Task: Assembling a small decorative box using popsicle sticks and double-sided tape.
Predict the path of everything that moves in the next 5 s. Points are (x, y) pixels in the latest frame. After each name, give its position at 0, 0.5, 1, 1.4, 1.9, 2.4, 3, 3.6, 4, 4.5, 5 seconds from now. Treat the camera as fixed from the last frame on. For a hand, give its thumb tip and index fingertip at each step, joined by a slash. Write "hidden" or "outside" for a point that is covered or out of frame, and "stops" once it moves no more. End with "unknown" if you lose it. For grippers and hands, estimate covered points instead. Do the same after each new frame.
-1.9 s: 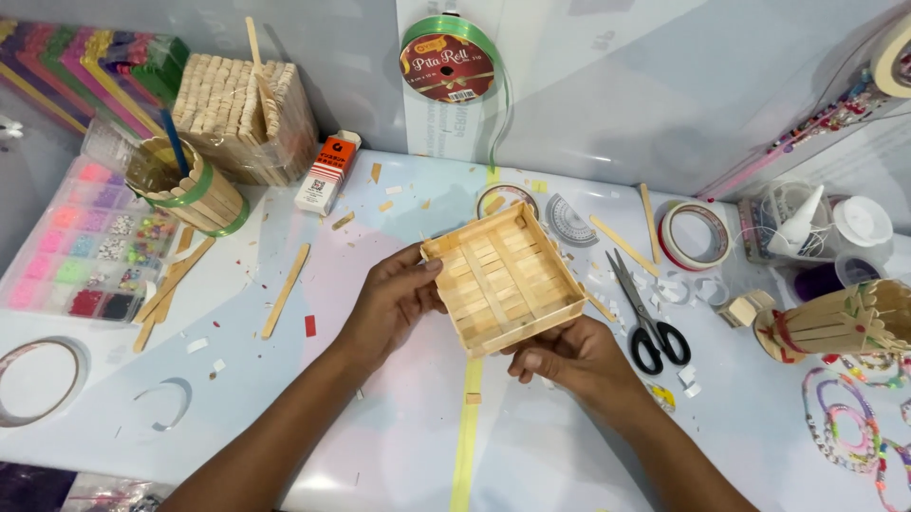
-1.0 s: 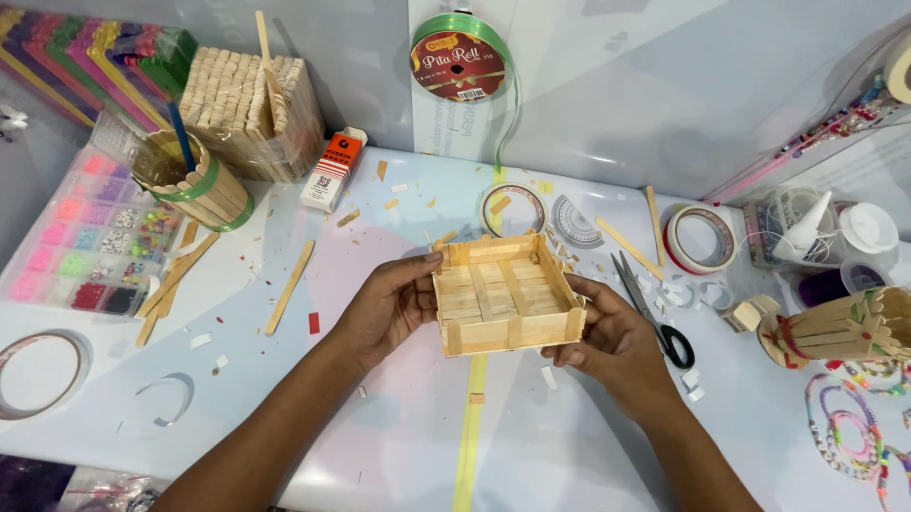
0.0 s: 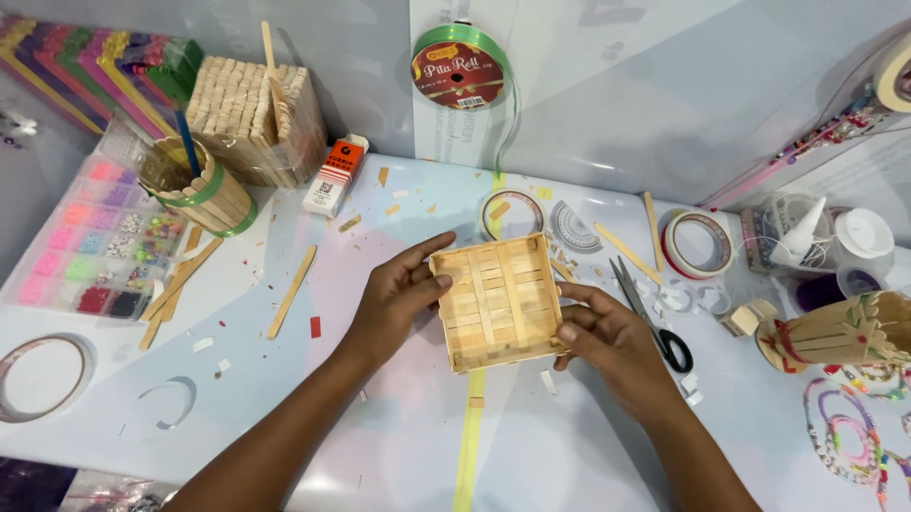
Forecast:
square popsicle-stick box: (497, 302) (492, 304) (483, 309) (396, 260) (358, 235) (367, 240) (373, 257) (404, 292) (406, 297) (424, 310) (452, 318)
thin white double-sided tape roll: (511, 216) (511, 216) (511, 216) (511, 216) (511, 216) (515, 218) (555, 236) stops
short cut piece of popsicle stick: (500, 210) (500, 210) (500, 210) (500, 210) (500, 210) (500, 210) (493, 246) (487, 249) (495, 237) (523, 241) (447, 262)
left hand: (446, 282)/(450, 241) (451, 281)/(450, 234) (447, 273)/(451, 245) (327, 224)/(343, 193) (286, 211)/(305, 172) (293, 216)/(314, 178) (311, 214)/(328, 187) (376, 231)/(387, 217) (383, 237)/(391, 230) (406, 249)/(411, 244) (424, 267)/(431, 268)
right hand: (564, 331)/(554, 288) (540, 347)/(540, 294) (531, 354)/(526, 302) (608, 296)/(609, 271) (568, 335)/(555, 327) (526, 252)/(522, 244) (519, 247)/(513, 240) (503, 252)/(500, 246) (511, 245)/(501, 240) (531, 250)/(529, 240) (463, 258)/(454, 252)

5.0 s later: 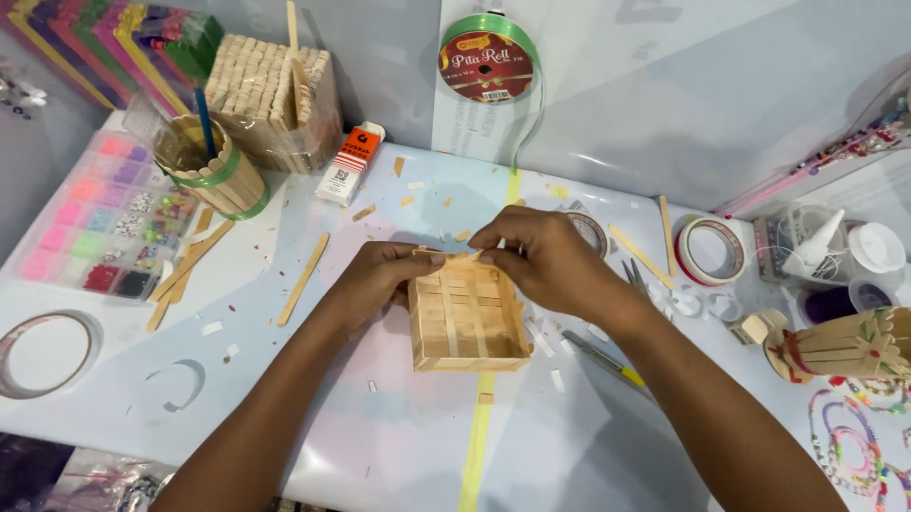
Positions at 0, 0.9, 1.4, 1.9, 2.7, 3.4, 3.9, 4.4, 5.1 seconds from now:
short cut piece of popsicle stick: (467, 256) (438, 261) stops
left hand: (442, 260)/(448, 261) (442, 242)/(451, 266) (441, 241)/(448, 268) (443, 241)/(446, 272) (443, 242)/(446, 274) stops
right hand: (484, 253)/(475, 246) (456, 259)/(445, 257) (454, 260)/(442, 257) (454, 261)/(442, 259) (449, 262)/(446, 257) (456, 264)/(444, 261) (455, 265)/(446, 263) (457, 262)/(446, 263) (457, 262)/(448, 255)

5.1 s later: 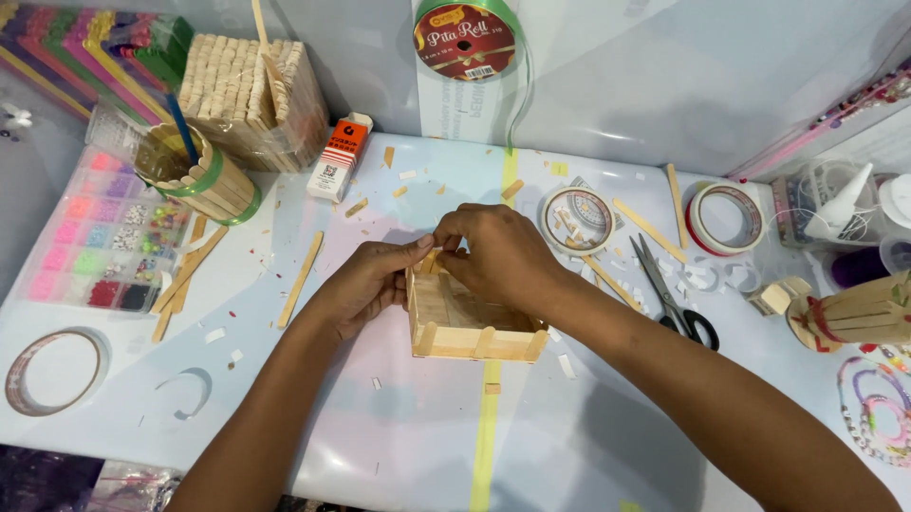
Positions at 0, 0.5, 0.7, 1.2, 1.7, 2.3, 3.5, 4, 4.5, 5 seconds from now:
square popsicle-stick box: (473, 306) (472, 307) (472, 306) (474, 308) (473, 307) (480, 316) (471, 313) (470, 299) (456, 295) (419, 295)
short cut piece of popsicle stick: (430, 262) (429, 261) (429, 261) (430, 260) (427, 259) (434, 260) (437, 269) (435, 255) (447, 260) (520, 236)
left hand: (430, 239)/(437, 271) (430, 239)/(436, 272) (430, 237)/(436, 271) (432, 236)/(439, 270) (432, 232)/(439, 270) (434, 242)/(442, 276) (431, 289)/(460, 245) (425, 277)/(449, 236) (409, 265)/(435, 231) (398, 242)/(395, 218)
right hand: (450, 254)/(440, 248) (453, 255)/(445, 256) (454, 256)/(444, 255) (451, 254)/(441, 251) (453, 252)/(437, 250) (451, 259)/(441, 252) (449, 257)/(442, 256) (446, 251)/(444, 262) (462, 271)/(465, 256) (536, 246)/(539, 230)

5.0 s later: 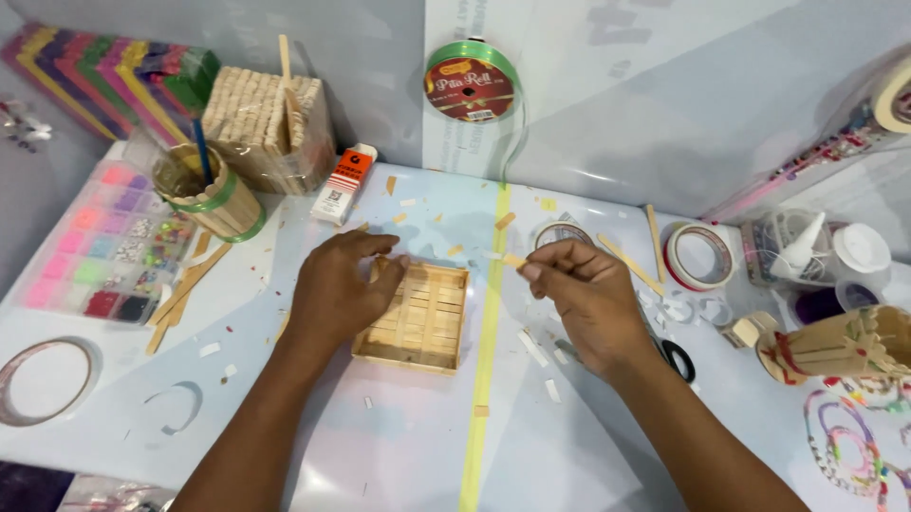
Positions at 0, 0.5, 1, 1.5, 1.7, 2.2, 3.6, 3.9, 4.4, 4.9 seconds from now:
square popsicle-stick box: (414, 316) (414, 336) (402, 344) stops
short cut piece of popsicle stick: (514, 262) (663, 246) (665, 248) (667, 261) (663, 262) (624, 274) (524, 291) (557, 306) (586, 303) (628, 287)
small slanted stick offcut: (505, 220) (505, 220) (505, 220) (508, 221) (508, 223) (516, 249) (391, 237) (384, 243) (417, 249) (417, 249)
left hand: (399, 264)/(397, 241) (405, 289)/(427, 276) (465, 264)/(470, 251) (493, 229)/(491, 224) (497, 225)/(496, 221) (517, 253)/(519, 244) (375, 228)/(379, 225) (364, 239)/(373, 238) (327, 221)/(352, 223) (349, 238)/(350, 238)
right hand: (528, 272)/(531, 258) (671, 254)/(666, 241) (674, 256)/(663, 249) (677, 264)/(663, 259) (673, 266)/(658, 262) (632, 281)/(622, 279) (529, 287)/(526, 276) (560, 305)/(557, 293) (591, 299)/(588, 290) (633, 282)/(632, 275)

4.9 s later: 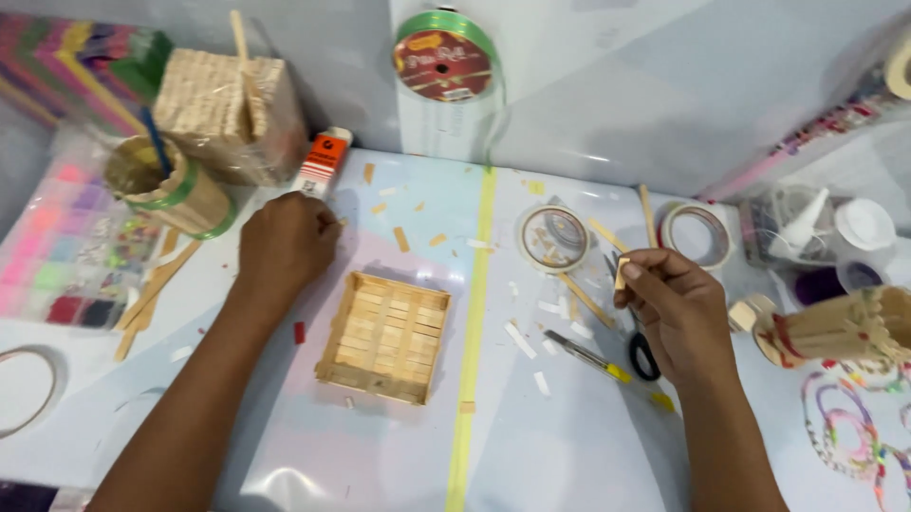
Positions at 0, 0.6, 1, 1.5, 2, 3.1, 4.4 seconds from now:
short cut piece of popsicle stick: (622, 273) (612, 288) hidden hidden hidden hidden hidden
small darker stick offcut: (340, 223) (334, 235) (342, 242) stops
plain popsicle stick: (648, 218) (648, 218) (648, 218) (648, 218) (651, 233) (502, 275) (653, 257)
left hand: (327, 229)/(329, 229) (333, 236)/(333, 232) (328, 227)/(324, 222) (256, 204)/(256, 199) (258, 210)/(258, 211) (508, 276)/(515, 272) (262, 293)/(248, 275)
right hand: (627, 268)/(627, 259) (631, 293)/(614, 284) (603, 314)/(605, 310) (625, 283)/(621, 288) (651, 194)/(656, 206) (514, 216)/(500, 224) (651, 204)/(659, 218)

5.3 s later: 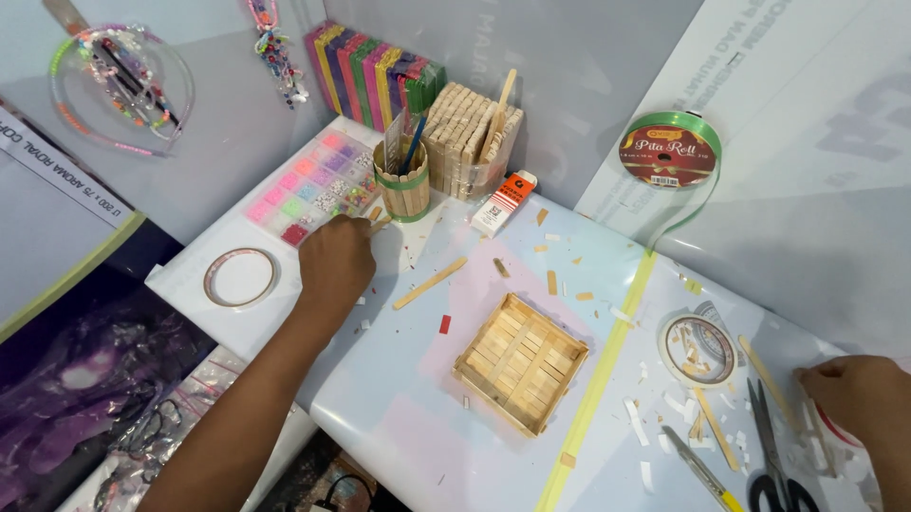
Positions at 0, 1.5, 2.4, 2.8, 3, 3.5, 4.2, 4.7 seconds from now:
plain popsicle stick: (374, 228) (377, 238) (380, 253) (434, 224) (492, 131) (522, 83) (610, 220) (609, 261)
plain popsicle stick: (369, 222) (400, 241) (410, 264) (463, 273) stops
left hand: (343, 249)/(356, 256) (383, 243)/(390, 229) (362, 262)/(373, 237) (434, 228)/(441, 216) (494, 132)/(501, 114) (514, 41)/(533, 21) (584, 194)/(595, 160) (569, 222)/(580, 188)
right hand: (802, 371)/(813, 387) (774, 352)/(778, 374) (758, 350)/(767, 370) (741, 351)/(749, 365) (734, 352)/(737, 365) (746, 357)/(744, 360) (698, 319)/(674, 300) (644, 326)/(651, 316)

